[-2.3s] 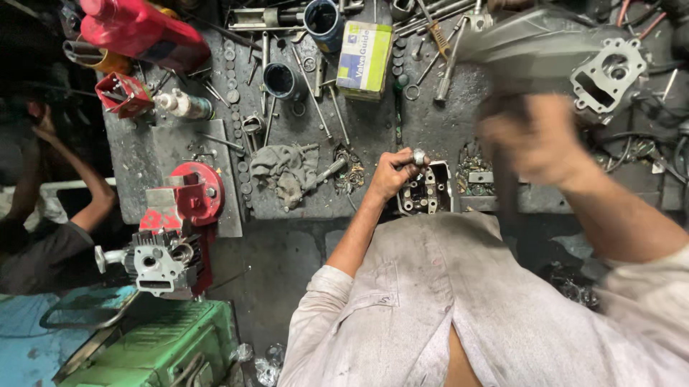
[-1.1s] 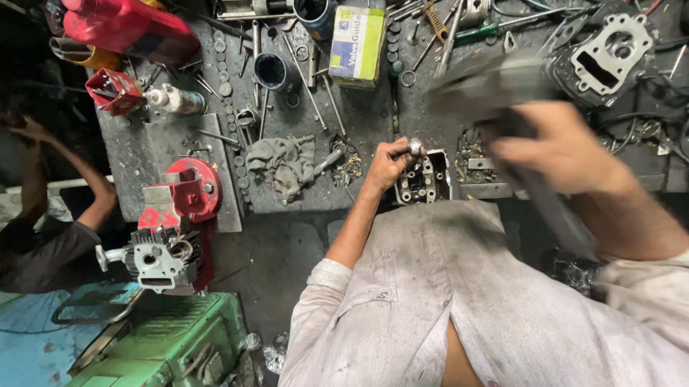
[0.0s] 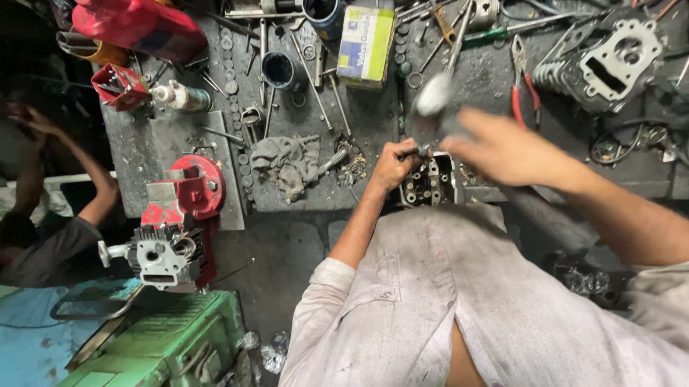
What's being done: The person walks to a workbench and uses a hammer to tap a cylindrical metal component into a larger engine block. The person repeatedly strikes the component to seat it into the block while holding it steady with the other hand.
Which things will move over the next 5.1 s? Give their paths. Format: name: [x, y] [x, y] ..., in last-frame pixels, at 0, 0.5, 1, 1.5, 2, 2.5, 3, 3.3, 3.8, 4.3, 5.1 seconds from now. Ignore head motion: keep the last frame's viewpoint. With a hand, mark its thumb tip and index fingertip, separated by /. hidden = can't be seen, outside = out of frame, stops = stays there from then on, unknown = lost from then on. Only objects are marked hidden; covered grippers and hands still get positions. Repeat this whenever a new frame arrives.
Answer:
steel hammer with long dark handle: [474, 156] [586, 108] [487, 169] [487, 140] [603, 110] [481, 169] [484, 130] [487, 170] [470, 160] [611, 100] [598, 112]
right hand: [448, 136]/[448, 122] [580, 129]/[530, 86] [456, 158]/[461, 170] [459, 135]/[459, 113] [558, 124]/[526, 88] [451, 159]/[461, 174] [467, 130]/[463, 123] [458, 143]/[470, 163] [450, 146]/[459, 148] [608, 103]/[547, 81] [583, 127]/[546, 101]

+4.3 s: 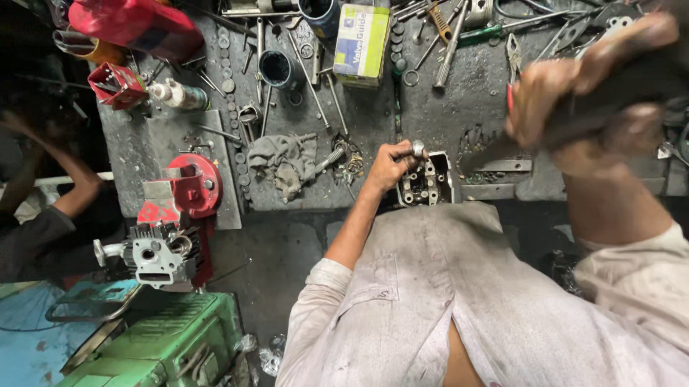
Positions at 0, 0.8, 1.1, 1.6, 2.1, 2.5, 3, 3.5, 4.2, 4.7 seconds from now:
steel hammer with long dark handle: [614, 99] [600, 112] [476, 173] [605, 108] [505, 134] [477, 155] [627, 126] [483, 169] [478, 174] [489, 120]
right hand: [611, 102]/[551, 80] [586, 127]/[549, 100] [444, 145]/[443, 164] [534, 130]/[513, 117] [492, 129]/[487, 142] [459, 137]/[457, 135] [633, 126]/[585, 145] [452, 142]/[460, 168] [455, 157]/[464, 182] [467, 118]/[461, 123]

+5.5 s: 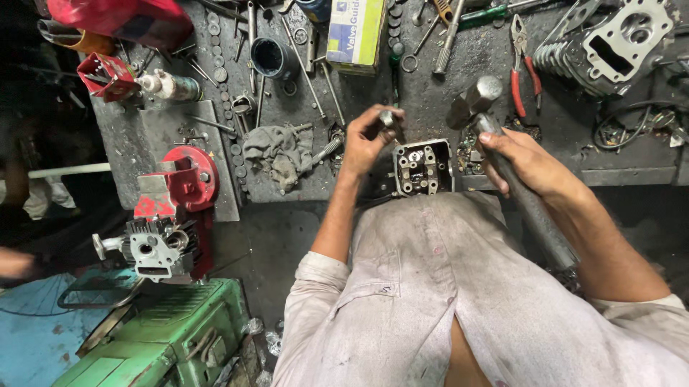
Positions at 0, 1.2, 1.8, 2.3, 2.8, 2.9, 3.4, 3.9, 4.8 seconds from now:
steel hammer with long dark handle: [504, 161] [491, 168] [612, 99] [505, 142] [479, 165] [486, 156] [506, 88] [563, 98] [608, 111]
cylindrical steel punch: [391, 125] [415, 138] [415, 139] [411, 136] [410, 141] [411, 137] [414, 143] stops
left hand: [399, 133]/[399, 114] [420, 147]/[426, 135] [421, 148]/[426, 138] [412, 149]/[420, 138] [411, 149]/[418, 137] [412, 148]/[418, 137] [413, 151]/[422, 143] stops
right hand: [484, 135]/[487, 156] [471, 141]/[470, 158] [524, 108]/[494, 100] [482, 127]/[479, 145] [445, 142]/[456, 156] [451, 136]/[463, 153] [482, 111]/[470, 97] [540, 114]/[508, 115] [615, 134]/[561, 101]

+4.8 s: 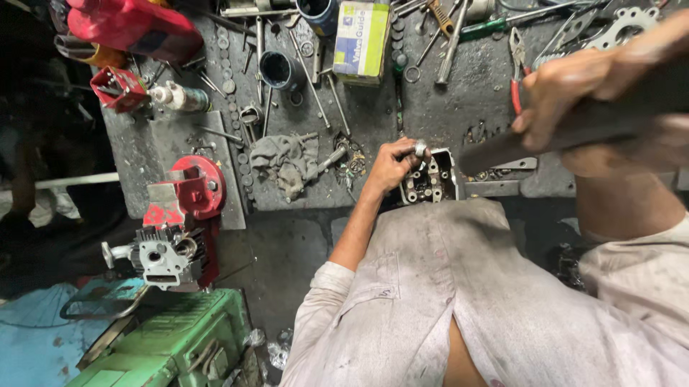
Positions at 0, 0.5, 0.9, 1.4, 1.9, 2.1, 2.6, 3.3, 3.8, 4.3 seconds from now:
steel hammer with long dark handle: [608, 116] [499, 168] [506, 102] [515, 136] [481, 179] [502, 153] [467, 172] [483, 150] [605, 108] [481, 172]
right hand: [616, 137]/[563, 107] [476, 134]/[487, 165] [475, 119]/[472, 126] [516, 138]/[505, 154] [452, 147]/[457, 175] [491, 130]/[494, 154] [448, 150]/[458, 162] [458, 138]/[469, 143] [605, 133]/[536, 119] [454, 152]/[465, 177]

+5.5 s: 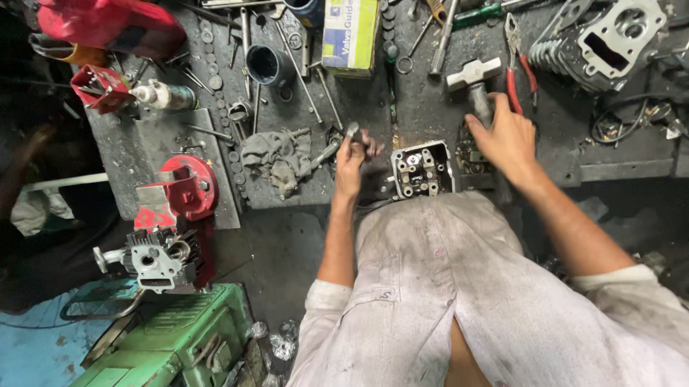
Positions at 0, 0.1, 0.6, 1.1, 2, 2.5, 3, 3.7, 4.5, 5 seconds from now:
steel hammer with long dark handle: [483, 110] [482, 109] [492, 111] [492, 111] [492, 111] [492, 111] [492, 111] [488, 104] [483, 120] [559, 91]
cylindrical steel punch: [352, 137] [355, 155] [381, 171] [381, 233] [351, 228] [362, 169] [374, 136] [397, 140] [398, 145] [402, 148]
engine cylinder head with dark open top: [423, 171] [423, 171] [426, 176] [445, 203] [434, 211] [414, 168] [413, 176] stops
left hand: [357, 143]/[369, 143] [371, 151]/[371, 153] [398, 185]/[393, 161] [411, 221]/[390, 226] [390, 212]/[364, 222] [380, 175]/[369, 177] [389, 141]/[393, 130] [408, 148]/[412, 131] [404, 153]/[412, 143] [406, 154]/[414, 149]
right hand: [466, 119]/[488, 101] [462, 130]/[481, 100] [432, 169]/[435, 141] [483, 202]/[475, 150] [468, 213]/[479, 163] [419, 161]/[429, 135] [461, 119]/[471, 102] [475, 107]/[499, 89] [462, 109]/[478, 97] [598, 127]/[575, 65]

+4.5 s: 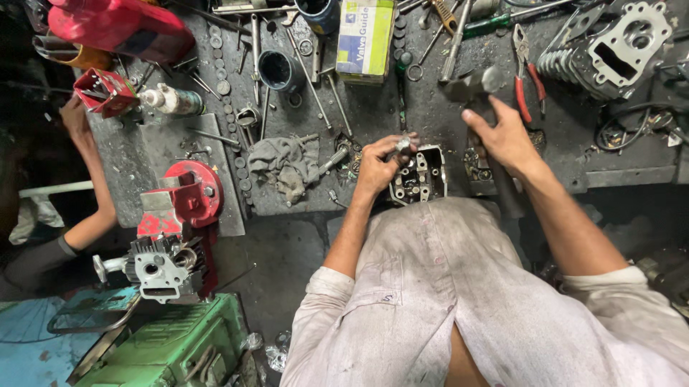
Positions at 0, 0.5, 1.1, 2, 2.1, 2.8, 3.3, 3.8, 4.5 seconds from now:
steel hammer with long dark handle: [487, 124] [588, 104] [485, 128] [468, 167] [470, 166] [470, 164] [597, 136] [470, 147] [464, 174]
cylindrical steel punch: [401, 147] [404, 150] [406, 147] [387, 141] [390, 139] [401, 149] stops
left hand: [407, 155]/[414, 145] [409, 156]/[416, 151] [412, 158]/[417, 150] [401, 152]/[399, 132] [402, 150]/[401, 131] [406, 159]/[409, 141] stops
right hand: [465, 113]/[480, 100] [617, 136]/[599, 78] [458, 135]/[450, 131] [431, 149]/[432, 154] [433, 145]/[436, 152] [432, 144]/[436, 148] [572, 147]/[521, 126] [449, 130]/[446, 138] [431, 156]/[431, 164]

